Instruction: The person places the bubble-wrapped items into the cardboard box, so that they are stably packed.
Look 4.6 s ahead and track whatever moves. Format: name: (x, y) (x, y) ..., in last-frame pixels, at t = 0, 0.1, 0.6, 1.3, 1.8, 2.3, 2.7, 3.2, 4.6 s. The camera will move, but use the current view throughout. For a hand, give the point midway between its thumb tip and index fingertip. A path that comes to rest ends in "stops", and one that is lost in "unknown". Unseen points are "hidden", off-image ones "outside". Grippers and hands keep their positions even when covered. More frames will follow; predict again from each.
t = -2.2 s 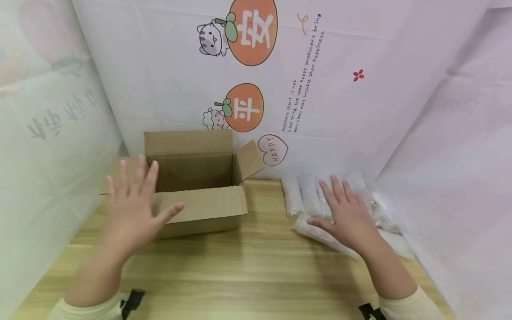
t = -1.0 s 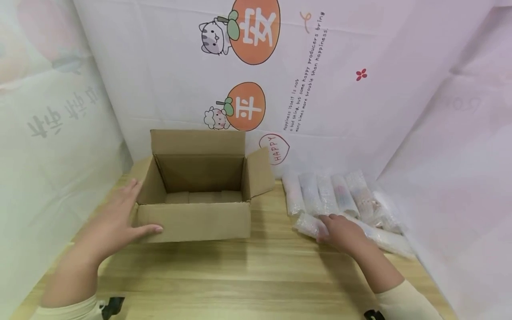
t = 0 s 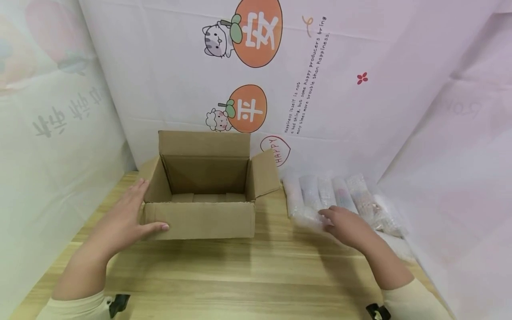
bubble-wrapped tube: (323, 222) (322, 214) (322, 183) (277, 140) (237, 137) (215, 147) (212, 158) (210, 167) (221, 199)
right hand: (326, 221) (327, 215) (325, 180) (283, 139) (241, 134) (218, 145) (215, 156) (213, 164) (257, 148)

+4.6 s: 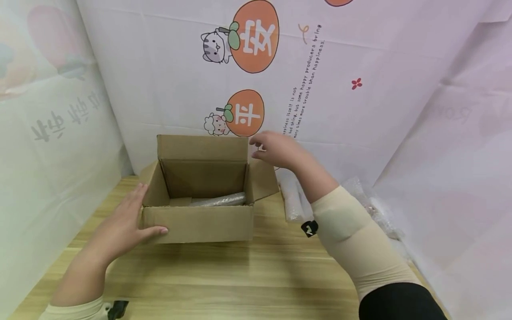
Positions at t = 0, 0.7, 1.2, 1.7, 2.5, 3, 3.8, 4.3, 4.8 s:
bubble-wrapped blue item: (375, 243) (375, 243) (375, 243) (375, 243) (371, 239) (370, 238) (365, 216) (349, 200) (326, 180)
right hand: (255, 151) (302, 171) (327, 188) (349, 209) (361, 231) (361, 233) (352, 213) (340, 196) (319, 176)

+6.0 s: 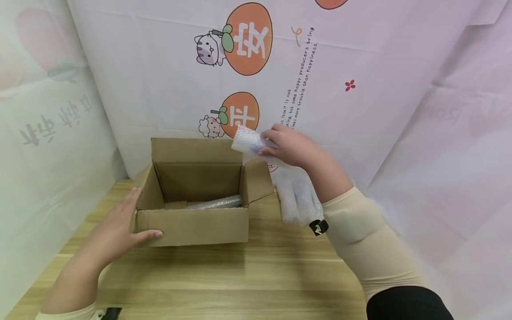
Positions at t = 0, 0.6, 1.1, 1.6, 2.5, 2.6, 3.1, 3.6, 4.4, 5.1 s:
bubble-wrapped blue item: (266, 148) (233, 148) (208, 159) (197, 174) (189, 195) (189, 200) hidden hidden hidden hidden
right hand: (265, 148) (233, 148) (207, 159) (197, 175) (189, 197) (188, 197) (199, 186) (220, 169) (272, 146) (295, 170)

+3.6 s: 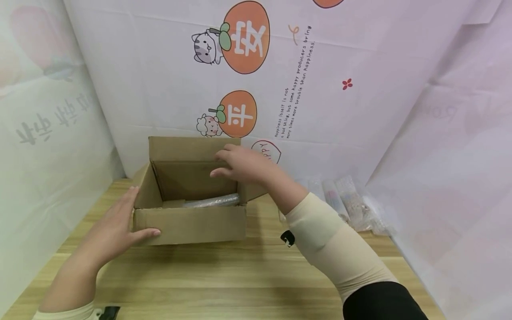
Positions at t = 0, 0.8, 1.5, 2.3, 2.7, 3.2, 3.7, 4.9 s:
bubble-wrapped pale pink item: (283, 197) (283, 197) (283, 197) (283, 197) (285, 200) (285, 198) (289, 190) (286, 151)
right hand: (217, 168) (269, 144) (293, 168) (290, 195) (291, 200) (293, 194) (298, 190) (302, 154)

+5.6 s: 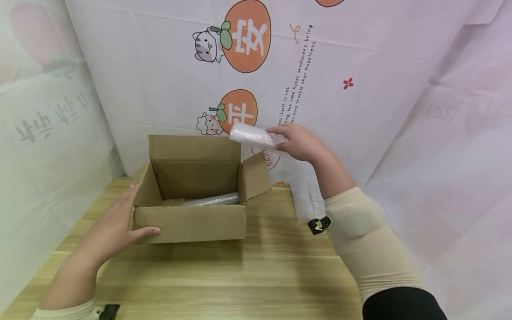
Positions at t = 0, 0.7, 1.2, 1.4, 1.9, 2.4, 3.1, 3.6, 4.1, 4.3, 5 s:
bubble-wrapped pale pink item: (258, 137) (219, 145) (208, 152) (204, 155) (204, 188) (198, 200) stops
right hand: (275, 139) (236, 146) (225, 153) (221, 154) (215, 163) (224, 158) (259, 141) (290, 147) (301, 174) (302, 184) (305, 201)

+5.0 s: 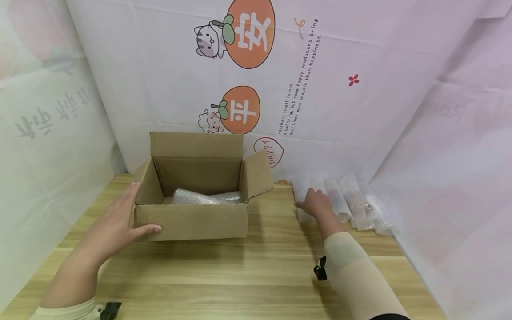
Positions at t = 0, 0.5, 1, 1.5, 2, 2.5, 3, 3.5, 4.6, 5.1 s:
bubble-wrapped pale lavender item: (304, 199) (303, 199) (301, 196) (300, 184) (297, 168) (290, 148) (267, 133) (232, 137) (200, 157) (202, 184)
right hand: (308, 200) (310, 200) (310, 195) (312, 185) (312, 171) (307, 153) (287, 139) (256, 140) (221, 155) (219, 153)

